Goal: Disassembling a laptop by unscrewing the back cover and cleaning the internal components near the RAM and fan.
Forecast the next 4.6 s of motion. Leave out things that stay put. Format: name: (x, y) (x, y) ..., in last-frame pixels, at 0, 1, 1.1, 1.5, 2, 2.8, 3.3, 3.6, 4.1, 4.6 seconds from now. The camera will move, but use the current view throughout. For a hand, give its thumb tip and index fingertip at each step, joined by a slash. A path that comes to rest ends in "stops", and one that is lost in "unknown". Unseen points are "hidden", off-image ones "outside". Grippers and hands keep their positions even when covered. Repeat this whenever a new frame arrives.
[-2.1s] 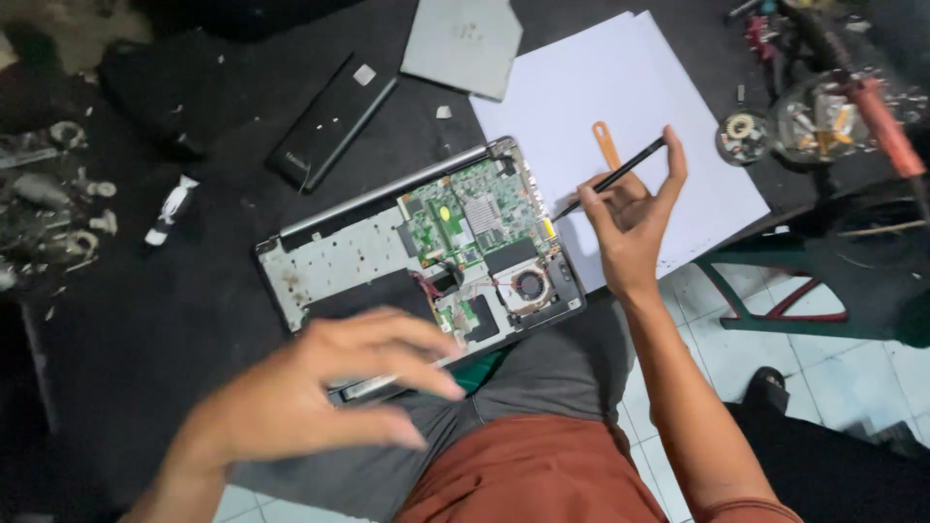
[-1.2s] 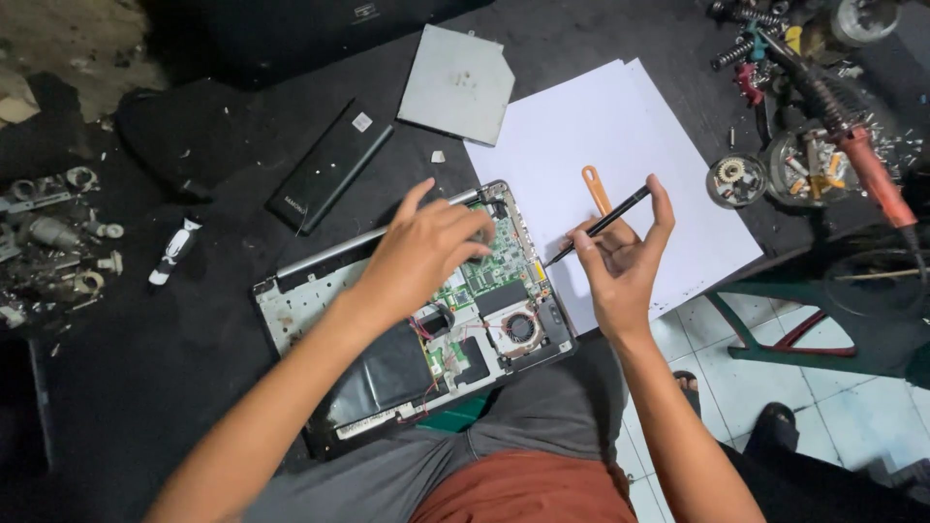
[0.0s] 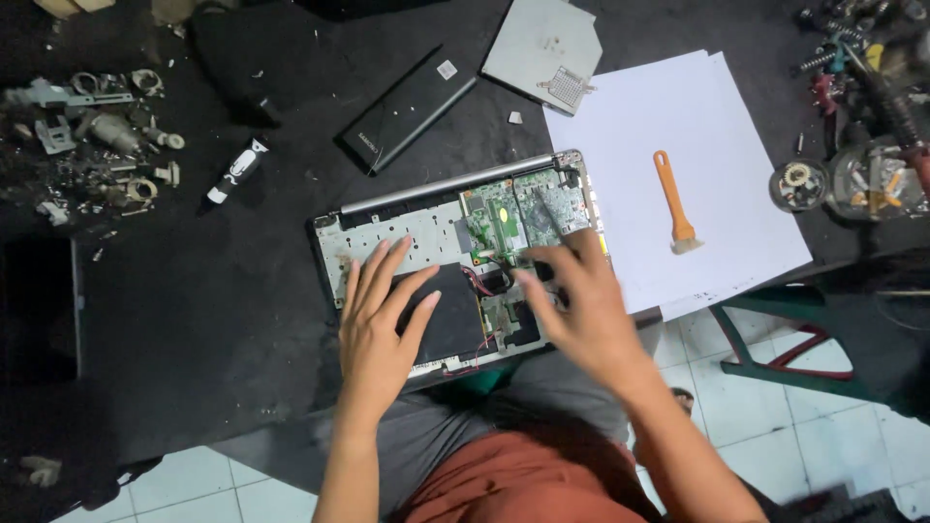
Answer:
black tweezers: (549, 221) (518, 222) (519, 223) (519, 223) (512, 238) (546, 249) hidden hidden hidden hidden
flat black battery with red wires: (429, 315) (429, 315) (429, 315) (429, 315) (429, 315) (424, 337) (440, 321) (698, 91) (621, 89) (632, 93)
left hand: (439, 291)/(437, 262) (442, 293)/(441, 266) (442, 292)/(441, 266) (442, 291)/(442, 264) (441, 290)/(440, 264) (417, 304)/(414, 299) (390, 346)/(380, 316) (409, 412)/(402, 376) (374, 450)/(361, 410) (379, 453)/(351, 401)
right hand: (528, 267)/(528, 250) (499, 264)/(498, 262) (499, 262)/(498, 262) (499, 261)/(499, 261) (497, 273)/(496, 267) (518, 295)/(505, 280) (511, 309)/(512, 294) (781, 89)/(767, 129) (677, 59)/(682, 72) (714, 128)/(720, 116)

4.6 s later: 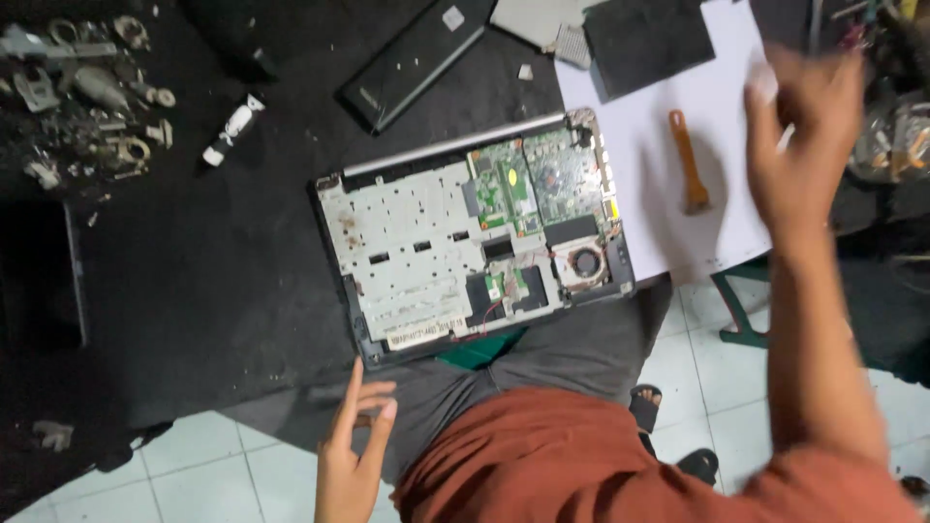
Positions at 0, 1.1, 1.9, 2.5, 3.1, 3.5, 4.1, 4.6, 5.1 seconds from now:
black tweezers: hidden (697, 256) (708, 242) (701, 253) (758, 230) (614, 111) (583, 115) (594, 111) (585, 113)
opened laptop with exposed motherboard: (474, 235) (481, 242) (491, 245) (498, 237) (470, 231) stops
left hand: (391, 413)/(362, 362) (328, 408)/(341, 365) (487, 382)/(486, 332) (502, 408)/(517, 364) (515, 275)/(532, 240) (555, 139)/(549, 122) (555, 129)/(547, 120) stops
right hand: (747, 82)/(755, 69) (639, 300)/(656, 270) (685, 280)/(686, 257) (673, 299)/(681, 273) (739, 270)/(729, 199) (656, 99)/(656, 98) (636, 94)/(606, 102) (616, 107)/(604, 100) (610, 116)/(610, 117)

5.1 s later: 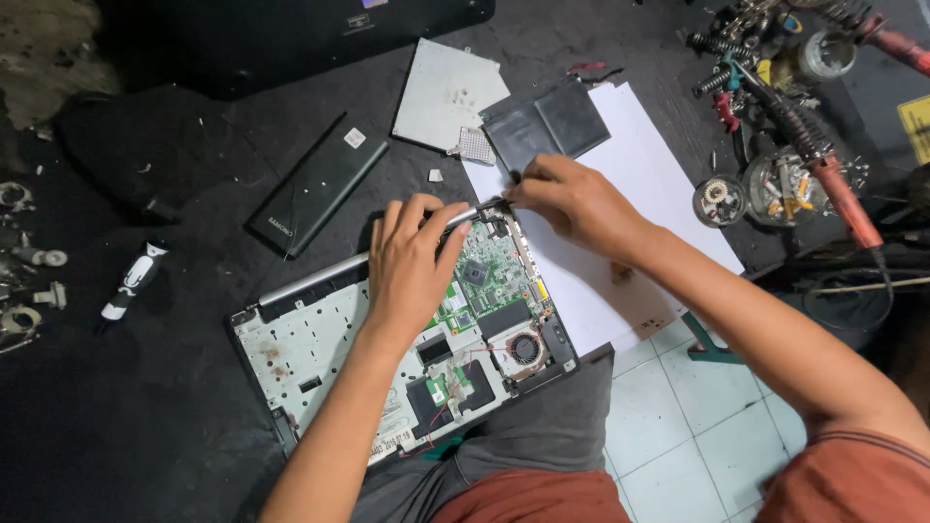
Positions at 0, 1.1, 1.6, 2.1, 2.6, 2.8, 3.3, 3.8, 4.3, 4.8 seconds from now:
black tweezers: (496, 202) (520, 195) (507, 190) (498, 193) (493, 197) (494, 194) (492, 262) (162, 358) (151, 336) (150, 326)
left hand: (467, 224)/(461, 214) (473, 211)/(476, 203) (466, 204)/(456, 205) (460, 202)/(447, 206) (461, 204)/(447, 206) (460, 206)/(447, 207) (371, 283)/(380, 268) (168, 372)/(178, 348) (136, 353)/(154, 328) (137, 342)/(157, 321)
right hand: (519, 201)/(518, 203) (533, 200)/(532, 202) (531, 186)/(529, 188) (525, 184)/(520, 184) (519, 190)/(518, 192) (516, 192)/(519, 193) (497, 262)/(492, 242) (351, 373)/(334, 349) (344, 372)/(330, 367) (345, 370)/(331, 366)

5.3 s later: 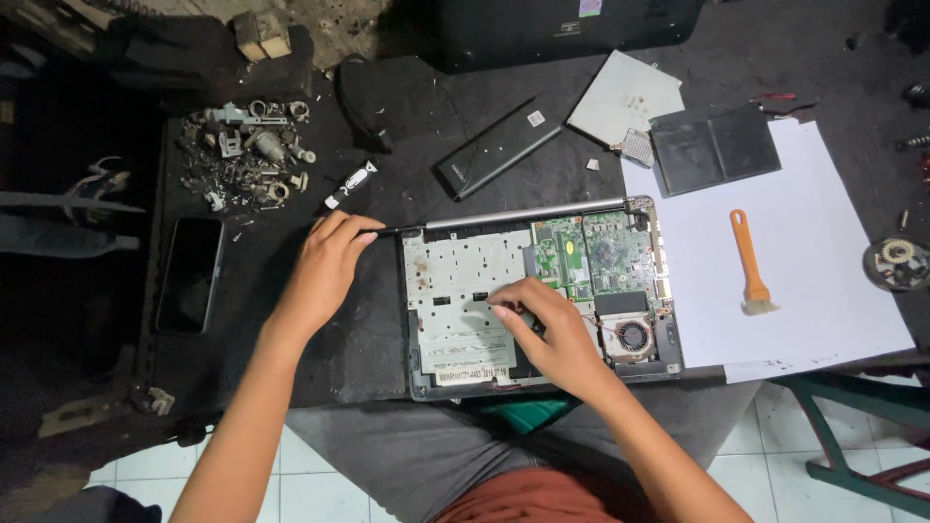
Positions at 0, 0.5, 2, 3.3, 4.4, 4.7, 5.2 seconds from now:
black tweezers: (381, 230) (388, 233) (403, 231) (724, 286) (682, 212) (665, 211) (658, 215)
left hand: (373, 235)/(385, 227) (376, 237)/(388, 230) (382, 244)/(395, 228) (529, 344)/(508, 328) (479, 291)/(447, 239) (475, 291)/(447, 241) (447, 255)/(439, 241)
right hand: (500, 309)/(489, 301) (501, 311)/(491, 306) (739, 231)/(743, 219) (707, 305)/(695, 271) (690, 220)/(685, 200) (689, 220)/(678, 211) (684, 220)/(674, 220)

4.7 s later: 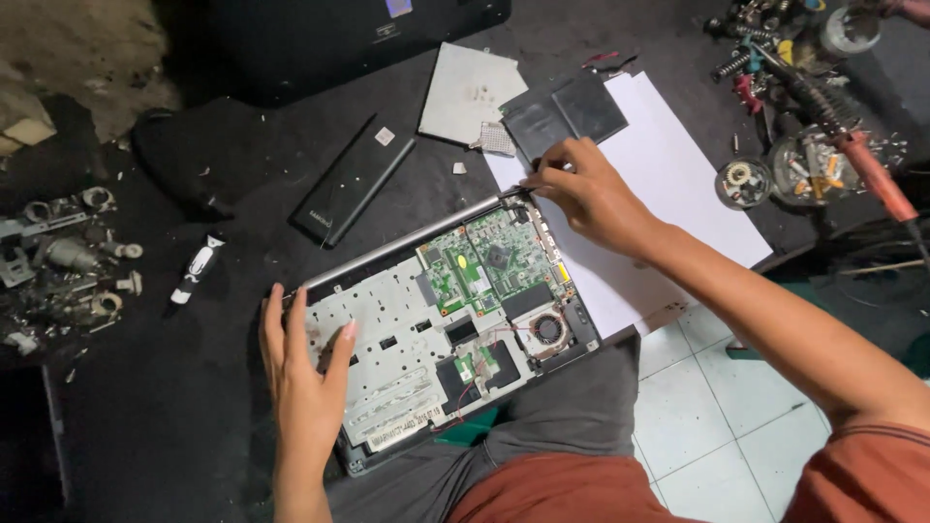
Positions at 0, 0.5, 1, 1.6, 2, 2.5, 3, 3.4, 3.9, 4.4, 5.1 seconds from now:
black tweezers: (516, 190) (512, 195) (517, 194) (527, 231) (325, 342) (216, 335) (259, 303) (261, 299) (264, 297) (253, 294) (233, 331)
left hand: (355, 335)/(306, 294) (311, 309)/(302, 292) (269, 291)/(293, 290) (361, 368)/(365, 332) (327, 382)/(328, 369) (226, 342)/(230, 320) (243, 316)/(253, 302) (249, 313)/(259, 299) (244, 313)/(261, 288) (249, 304)/(264, 285) (223, 347)/(234, 323)
right hand: (540, 193)/(528, 188) (537, 193)/(528, 196) (528, 192)/(528, 197) (526, 238)/(513, 213) (328, 361)/(328, 337) (477, 204)/(467, 191) (473, 200)/(474, 197) (471, 198)/(473, 197) stops

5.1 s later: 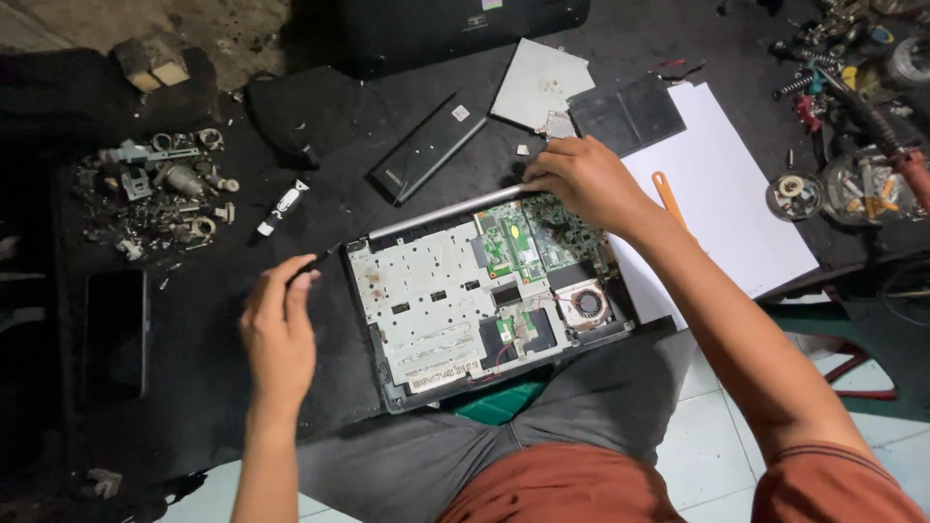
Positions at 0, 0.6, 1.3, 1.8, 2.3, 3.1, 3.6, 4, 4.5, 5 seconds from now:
black tweezers: (314, 263) (422, 242) (491, 198) (355, 232) (349, 241) (352, 243) (364, 239) (357, 252) stops
left hand: (303, 275)/(315, 257) (435, 238)/(433, 216) (478, 209)/(485, 200) (360, 244)/(371, 227) (344, 236)/(352, 221) (346, 232)/(347, 217) (364, 234)/(359, 215) (380, 238)/(378, 230) stops
right hand: (530, 181)/(535, 178) (536, 176)/(536, 171) (544, 182)/(547, 177) (453, 217)/(456, 208) (374, 230)/(378, 221) (378, 222)/(381, 214) (395, 227)/(401, 209) (526, 182)/(533, 175) (520, 179)/(539, 178) (525, 187)/(538, 174)

